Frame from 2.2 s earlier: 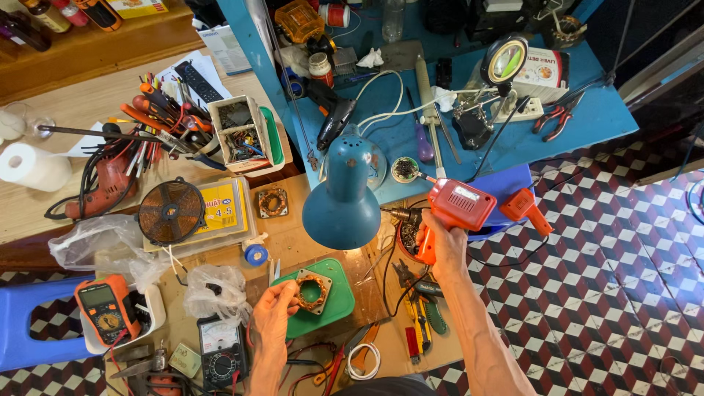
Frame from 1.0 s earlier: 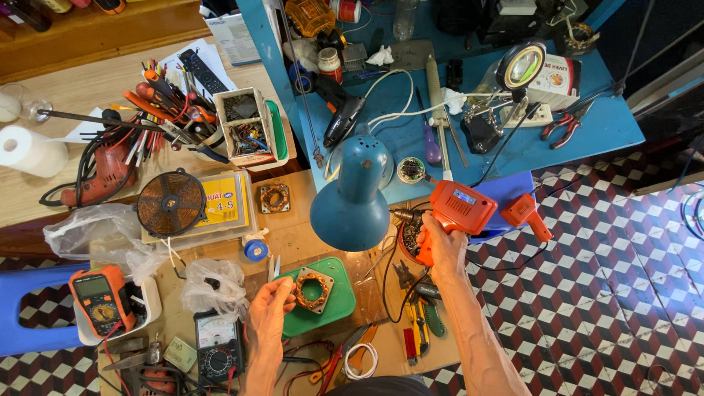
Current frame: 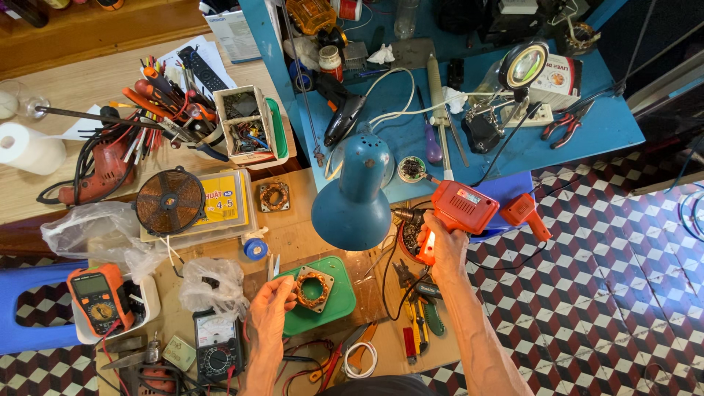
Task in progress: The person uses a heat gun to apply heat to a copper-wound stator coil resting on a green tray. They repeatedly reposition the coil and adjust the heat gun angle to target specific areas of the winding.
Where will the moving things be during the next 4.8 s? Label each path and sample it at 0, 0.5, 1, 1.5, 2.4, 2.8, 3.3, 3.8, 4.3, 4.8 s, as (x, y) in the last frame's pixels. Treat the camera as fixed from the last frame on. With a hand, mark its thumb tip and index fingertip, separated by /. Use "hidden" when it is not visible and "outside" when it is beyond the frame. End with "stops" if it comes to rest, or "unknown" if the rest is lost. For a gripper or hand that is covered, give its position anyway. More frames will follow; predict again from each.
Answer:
red-orange soldering gun with label: (462, 209) (465, 220) (433, 324) (415, 331) (407, 326) (397, 316) (374, 299) (370, 289) (371, 287) (376, 287)
left hand: (288, 281)/(292, 283) (299, 285)/(300, 285) (365, 299)/(372, 284) (356, 300)/(365, 292) (351, 300)/(356, 298) (343, 295)/(351, 294) (325, 289)/(329, 286) (322, 281)/(328, 278) (324, 276)/(330, 276) (328, 276)/(332, 277)
right hand: (428, 215)/(429, 215) (432, 229)/(431, 232) (392, 330)/(397, 307) (380, 345)/(378, 329) (377, 347)/(373, 330) (370, 341)/(364, 329) (353, 325)/(346, 317) (350, 312)/(343, 307) (351, 309)/(345, 306) (356, 310)/(350, 311)

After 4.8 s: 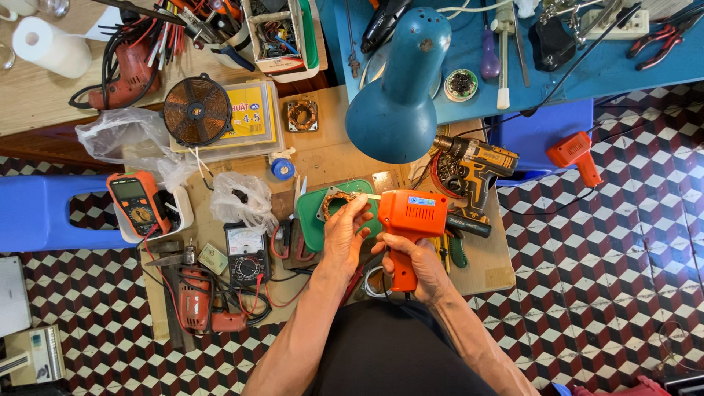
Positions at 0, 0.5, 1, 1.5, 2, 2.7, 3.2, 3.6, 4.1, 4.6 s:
red-orange soldering gun with label: (411, 216) (412, 217) (440, 233) (447, 241) (440, 245) (462, 260) (479, 276) (509, 287) (492, 275) (508, 251)
left hand: (361, 199)/(363, 201) (363, 202)/(366, 203) (390, 220)/(394, 215) (421, 237)/(413, 226) (418, 234)/(408, 222) (462, 306)/(449, 240) (452, 300)/(438, 246) (403, 295)/(395, 262) (411, 299)/(404, 268) (425, 241)/(428, 251)
right hand: (388, 237)/(381, 236) (391, 238)/(385, 234) (406, 258)/(405, 230) (420, 271)/(418, 237) (422, 277)/(411, 247) (464, 291)/(443, 279) (455, 288)/(443, 275) (486, 273)/(483, 270) (447, 275)/(443, 282) (557, 190)/(573, 185)

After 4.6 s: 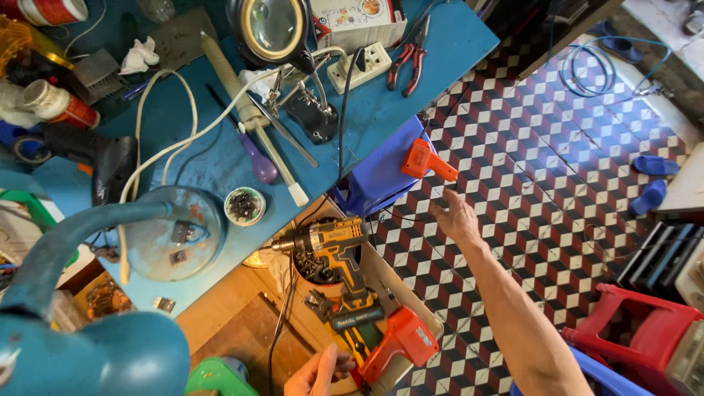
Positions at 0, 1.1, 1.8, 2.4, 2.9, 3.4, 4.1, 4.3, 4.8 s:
orange soldering gun: (421, 161) (553, 256) (698, 269) (657, 146) (638, 33) outside (488, 20) (496, 8) (507, 15)
left hand: (331, 352)/(343, 355) (441, 318)/(453, 339) (693, 287)/(675, 277) (509, 100)/(524, 98) (615, 27)/(604, 30) (581, 14)/(567, 17) (460, 103)/(462, 93) (492, 54)/(482, 44) (441, 134)/(437, 123)
right hand: (433, 207)/(446, 192) (512, 292)/(509, 269) (637, 292)/(610, 266) (613, 156)/(596, 145) (605, 74)/(576, 73) (577, 8)/(550, 28) (517, 33)/(501, 15) (515, 47)/(512, 37) (528, 52)/(524, 49)

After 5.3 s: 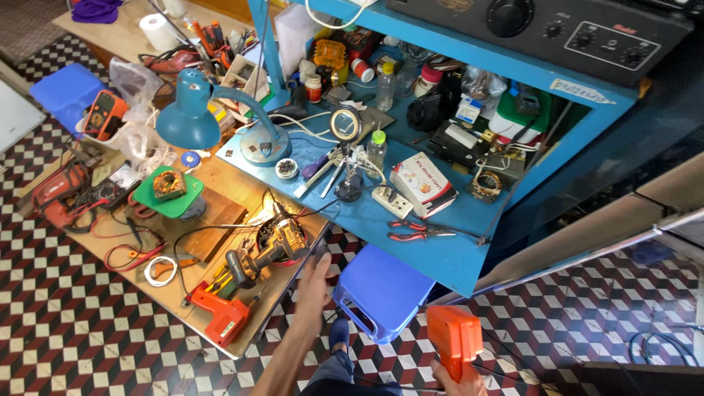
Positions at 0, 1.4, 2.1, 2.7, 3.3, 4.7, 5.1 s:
orange soldering gun: (454, 335) (468, 297) (498, 310) (242, 280) (50, 288) (131, 252) (113, 225)
left hand: (324, 264)/(318, 261) (405, 202)/(404, 202) (402, 197)/(388, 190) outside (4, 394)/(18, 386) (111, 141)/(124, 147) (110, 133)/(125, 140)
right hand: (438, 367)/(448, 359) (443, 313)/(441, 313) (453, 324)/(459, 316) (213, 318)/(215, 322) (24, 313)/(32, 304) (115, 253)/(128, 234) (100, 220)/(112, 213)

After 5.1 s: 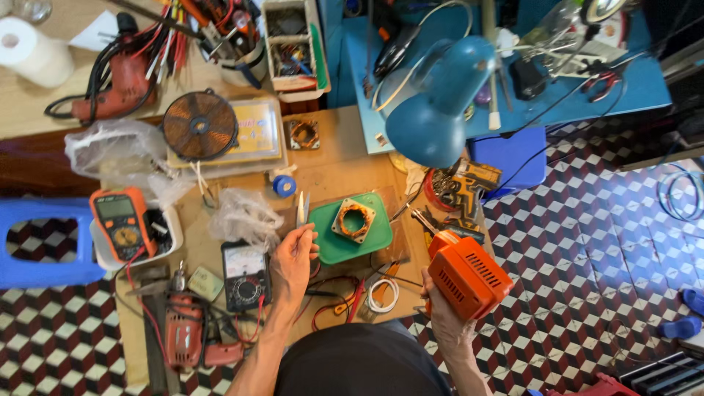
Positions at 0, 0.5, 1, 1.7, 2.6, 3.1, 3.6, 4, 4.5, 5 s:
orange soldering gun: (468, 277) (549, 260) (532, 145) (541, 146) (526, 145) (526, 146) (484, 155) (487, 152) (491, 149) (497, 142)
small round flux tin: (457, 111) (457, 111) (457, 111) (457, 111) (457, 111) (469, 112) (442, 124) (418, 134) (420, 130) (420, 129)
blue desk lamp: (438, 108) (438, 108) (438, 108) (413, 129) (434, 89) (454, 81) stops
left hand: (307, 233)/(313, 226) (462, 195)/(457, 190) (490, 123)/(475, 94) (434, 140)/(424, 118) (449, 102)/(434, 78) (493, 113)/(475, 88) (424, 149)/(408, 142) (431, 140)/(408, 121) (432, 139)/(413, 113) (431, 137)/(412, 111)
right hand: (429, 292)/(429, 277) (505, 251)/(522, 240) (507, 166)/(501, 146) (516, 160)/(507, 146) (507, 166)/(502, 144) (512, 164)/(508, 142) (460, 170)/(461, 171) (456, 168)/(467, 155) (457, 164)/(463, 160) (463, 157)/(465, 151)

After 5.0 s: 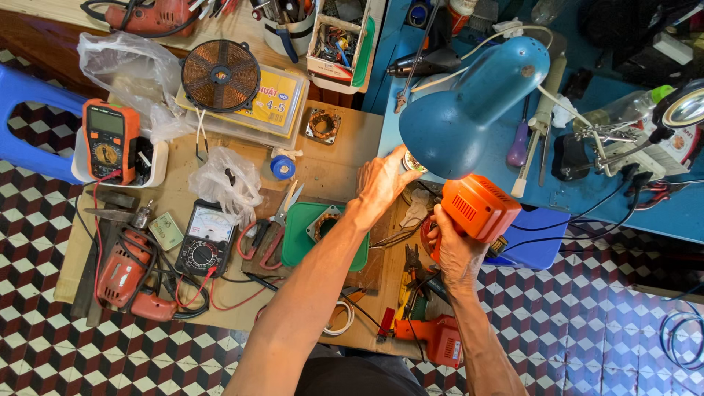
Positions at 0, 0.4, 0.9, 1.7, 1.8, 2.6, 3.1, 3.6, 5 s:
orange soldering gun: (479, 209) (472, 207) (489, 220) (431, 335) (428, 341) (430, 334) (423, 319) (405, 313) (414, 311)
left hand: (423, 175)/(415, 141) (393, 174)/(381, 148) (398, 164)/(393, 144) (298, 228)/(299, 221) (298, 214)/(300, 207) (356, 252)/(366, 245) (346, 216)/(346, 215) (329, 224)/(333, 218) (334, 217)/(337, 214)
right hand: (439, 209)/(445, 204) (436, 209)/(437, 212) (448, 217)/(453, 213) (387, 326)/(396, 318) (384, 329)/(395, 321) (390, 315)/(401, 309) (381, 305)/(390, 301) (364, 307)/(376, 297) (372, 304)/(378, 300)

